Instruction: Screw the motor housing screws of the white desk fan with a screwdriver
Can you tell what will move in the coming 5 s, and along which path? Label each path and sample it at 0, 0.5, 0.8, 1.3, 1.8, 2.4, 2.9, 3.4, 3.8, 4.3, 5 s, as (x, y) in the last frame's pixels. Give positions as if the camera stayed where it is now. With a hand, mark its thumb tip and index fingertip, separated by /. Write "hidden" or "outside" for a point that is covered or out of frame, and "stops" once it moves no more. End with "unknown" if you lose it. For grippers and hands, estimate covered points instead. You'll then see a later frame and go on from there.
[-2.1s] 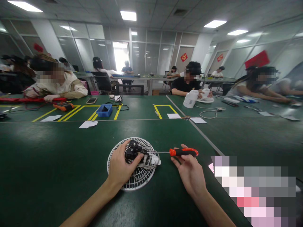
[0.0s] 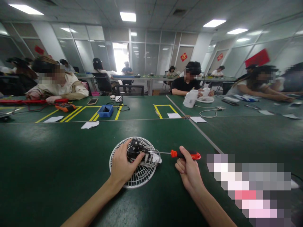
right hand: (179, 145)/(187, 159) (179, 146)/(185, 160) (179, 146)/(184, 159) (177, 146)/(184, 159) (179, 146)/(181, 155) (177, 153)/(179, 148) (177, 157)/(180, 147) (179, 161)/(184, 150) (184, 144)/(180, 148) (179, 151)/(182, 145) (179, 149)/(182, 144)

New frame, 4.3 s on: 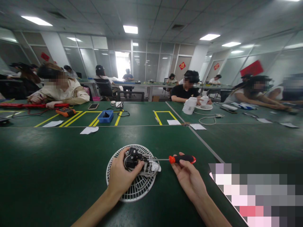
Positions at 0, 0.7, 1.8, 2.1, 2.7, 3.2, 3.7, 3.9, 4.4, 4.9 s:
right hand: (179, 159)/(182, 154) (179, 158)/(182, 152) (180, 153)/(181, 154) (182, 155)/(184, 152) (184, 156)/(185, 153) (189, 156)/(188, 153) (189, 156)/(187, 151) (183, 153)/(182, 155) (178, 155)/(181, 153) (180, 155)/(182, 154)

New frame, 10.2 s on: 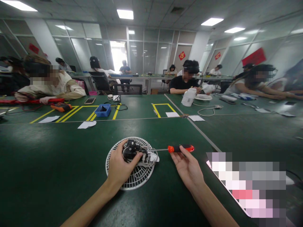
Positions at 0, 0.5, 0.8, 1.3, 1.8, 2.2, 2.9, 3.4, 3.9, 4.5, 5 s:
red and black screwdriver: (171, 149) (171, 150) (171, 150) (171, 150) (171, 150) (171, 149) (171, 149) (170, 150) (170, 150) (173, 148) (180, 146)
right hand: (178, 146)/(182, 146) (179, 143)/(180, 146) (177, 145)/(181, 147) (177, 148)/(182, 144) (177, 146)/(181, 144) (178, 151)/(181, 142) (180, 149)/(182, 143) (176, 147)/(181, 146) (176, 145)/(181, 147) (181, 144)/(185, 147) (188, 141)/(191, 140)

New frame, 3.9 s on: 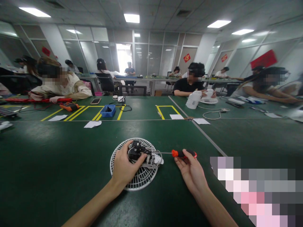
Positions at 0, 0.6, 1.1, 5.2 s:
white fan grille with black motor: (136, 161) (137, 161) (137, 161) (32, 181)
red and black screwdriver: (175, 153) (178, 151) (184, 149) (183, 168)
right hand: (181, 148)/(185, 151) (185, 147)/(190, 150) (193, 144)/(196, 144) (159, 165)/(158, 166)

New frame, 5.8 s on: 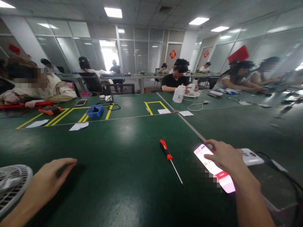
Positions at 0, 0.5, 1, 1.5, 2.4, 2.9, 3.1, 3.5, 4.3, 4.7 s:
white fan grille with black motor: (9, 185) (9, 185) (9, 185) (9, 185) (9, 185) (55, 169) (66, 165) (83, 159) (126, 150) (129, 148)
left hand: (80, 165)/(80, 161) (122, 163)/(125, 159) (126, 164)/(131, 156) (127, 163)/(132, 156) (76, 148)/(71, 135) unknown
right hand: (206, 152)/(203, 144) (210, 155)/(202, 145) (209, 158)/(204, 146) (208, 149)/(206, 147) (138, 166)/(136, 158) (134, 168)/(135, 153) (134, 167)/(135, 153) (134, 172)/(129, 165) (133, 174)/(128, 176) (136, 172)/(134, 178)

